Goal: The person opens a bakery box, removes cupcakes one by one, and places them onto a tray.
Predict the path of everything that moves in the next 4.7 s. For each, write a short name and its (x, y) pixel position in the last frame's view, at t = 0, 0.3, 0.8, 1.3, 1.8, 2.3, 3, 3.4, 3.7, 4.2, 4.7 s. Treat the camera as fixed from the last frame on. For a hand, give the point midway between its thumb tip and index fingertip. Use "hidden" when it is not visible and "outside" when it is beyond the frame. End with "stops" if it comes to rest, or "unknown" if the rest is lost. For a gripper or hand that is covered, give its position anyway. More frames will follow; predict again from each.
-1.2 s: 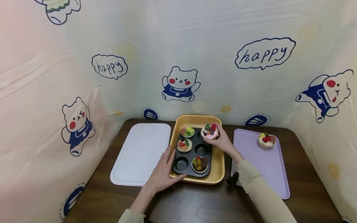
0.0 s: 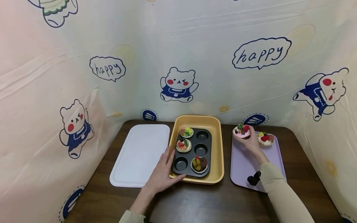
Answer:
right hand: (235, 131) (237, 132) (236, 133) (235, 134) (236, 135) (237, 134) (240, 125) (235, 124) (225, 128) (208, 141) (197, 153)

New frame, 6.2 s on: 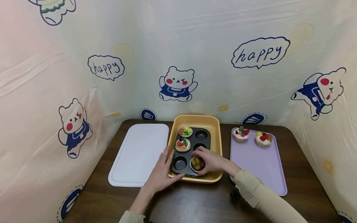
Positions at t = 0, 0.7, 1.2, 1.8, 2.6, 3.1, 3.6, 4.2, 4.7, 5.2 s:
chocolate cupcake with yellow fruit: (197, 164) (198, 163) (198, 163) (198, 159) (201, 154) (200, 153) (200, 151) (200, 150) (200, 150) (202, 147)
right hand: (189, 165) (190, 166) (191, 166) (189, 161) (191, 156) (190, 154) (191, 152) (191, 151) (192, 150) (193, 148)

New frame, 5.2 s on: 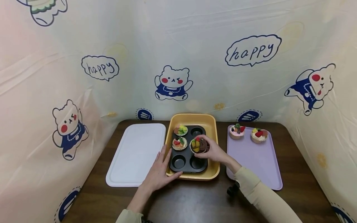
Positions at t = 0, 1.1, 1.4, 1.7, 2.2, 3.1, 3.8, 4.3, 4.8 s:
chocolate cupcake with yellow fruit: (199, 146) (221, 141) (226, 141) (230, 142) (239, 142) (252, 145) (259, 147) stops
right hand: (190, 146) (212, 141) (218, 142) (222, 142) (230, 142) (244, 144) (252, 147) stops

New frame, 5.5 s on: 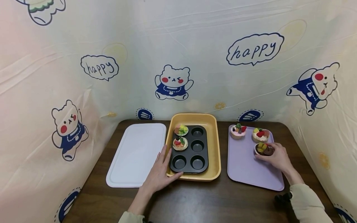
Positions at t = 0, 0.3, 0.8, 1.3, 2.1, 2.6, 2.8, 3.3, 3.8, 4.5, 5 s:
right hand: (257, 151) (257, 148) (258, 139) (253, 132) (229, 128) (212, 127) (208, 127) (195, 125) (182, 128) (177, 129) (176, 130)

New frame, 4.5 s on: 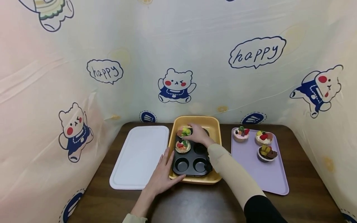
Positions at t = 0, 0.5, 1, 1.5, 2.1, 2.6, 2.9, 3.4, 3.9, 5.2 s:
cupcake with green and yellow fruit: (185, 132) (184, 131) (184, 132) (184, 132) (184, 132) (184, 133) (186, 129) (192, 127) (194, 123) (209, 129)
right hand: (179, 131) (179, 133) (181, 134) (179, 134) (179, 134) (179, 134) (180, 130) (187, 128) (188, 125) (204, 130)

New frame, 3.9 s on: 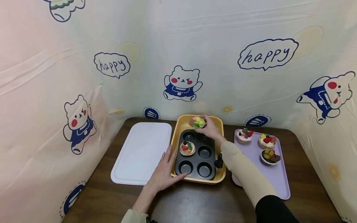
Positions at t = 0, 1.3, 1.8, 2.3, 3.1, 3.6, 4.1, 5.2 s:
cupcake with green and yellow fruit: (198, 123) (213, 129) (221, 132) (229, 136) (242, 143) (245, 146) (246, 147) (245, 151)
right hand: (192, 124) (208, 130) (216, 133) (224, 137) (237, 144) (239, 147) (240, 149) (240, 153)

